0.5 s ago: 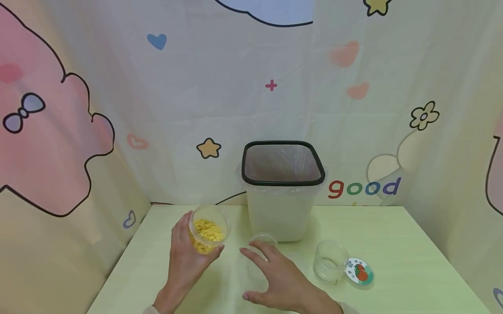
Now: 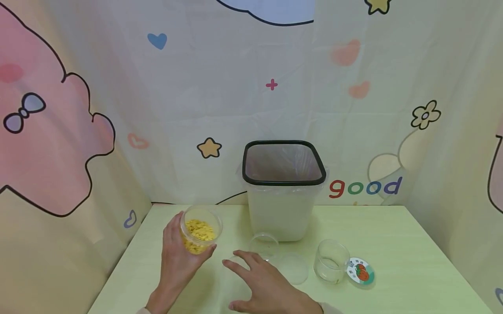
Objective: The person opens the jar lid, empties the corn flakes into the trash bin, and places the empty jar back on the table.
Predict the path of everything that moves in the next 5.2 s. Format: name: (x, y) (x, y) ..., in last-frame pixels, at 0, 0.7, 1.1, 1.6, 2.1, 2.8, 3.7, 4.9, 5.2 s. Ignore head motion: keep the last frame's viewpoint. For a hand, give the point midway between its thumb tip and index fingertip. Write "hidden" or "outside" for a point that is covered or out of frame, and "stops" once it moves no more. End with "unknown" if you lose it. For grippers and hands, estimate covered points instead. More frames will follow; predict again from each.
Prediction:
clear plastic corn flakes jar: (200, 230) (193, 231) (188, 231) (187, 232) (188, 232) (189, 232) (192, 226) (211, 209) (217, 202)
round translucent plastic lid: (238, 281) (227, 282) (226, 280) (226, 280) (229, 277) (233, 278) stops
left hand: (204, 226) (198, 226) (193, 227) (192, 228) (193, 228) (193, 228) (196, 222) (215, 206) (220, 200)
right hand: (229, 274) (220, 275) (219, 273) (220, 276) (222, 274) (219, 271) (221, 268) (256, 238) (265, 232)

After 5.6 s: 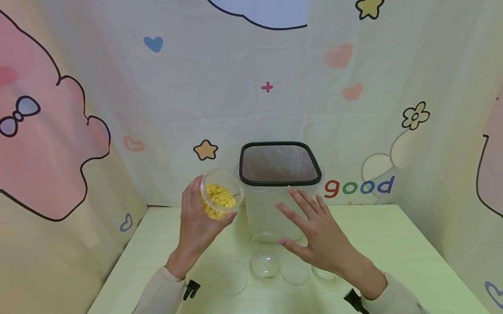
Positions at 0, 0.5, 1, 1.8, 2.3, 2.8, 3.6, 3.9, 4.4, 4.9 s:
clear plastic corn flakes jar: (221, 195) (228, 183) (236, 169) (245, 152) (248, 145) (251, 143) (258, 141) stops
left hand: (224, 193) (230, 181) (237, 169) (245, 153) (248, 146) (251, 143) (258, 141) (260, 141) stops
right hand: (277, 217) (285, 193) (293, 171) (303, 152) (307, 153) (311, 156) (311, 160) stops

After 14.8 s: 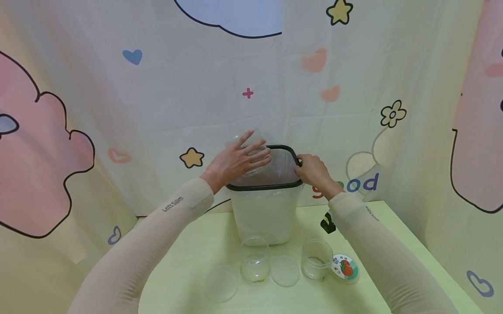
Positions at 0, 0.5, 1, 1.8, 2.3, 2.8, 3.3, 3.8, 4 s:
clear plastic corn flakes jar: (250, 145) (251, 139) (250, 141) (248, 143) (249, 149) (249, 145) (244, 145) (240, 143) (239, 144)

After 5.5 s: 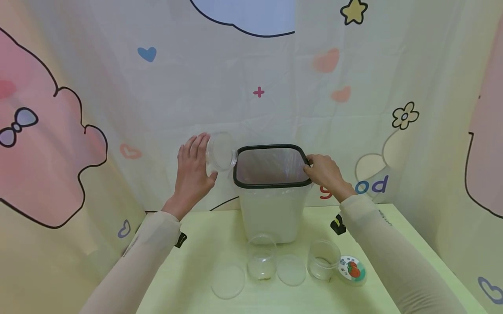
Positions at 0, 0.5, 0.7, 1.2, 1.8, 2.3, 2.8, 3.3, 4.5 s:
clear plastic corn flakes jar: (220, 152) (215, 165) (214, 169) (215, 184) (216, 199) (214, 207) (213, 212) (213, 220) (214, 231)
left hand: (217, 154) (213, 168) (212, 172) (214, 185) (215, 200) (214, 206) (215, 211) (214, 217) (216, 228)
right hand: (303, 161) (303, 160) (303, 160) (303, 161) (302, 160) (298, 157) (291, 162) (288, 185) (286, 220)

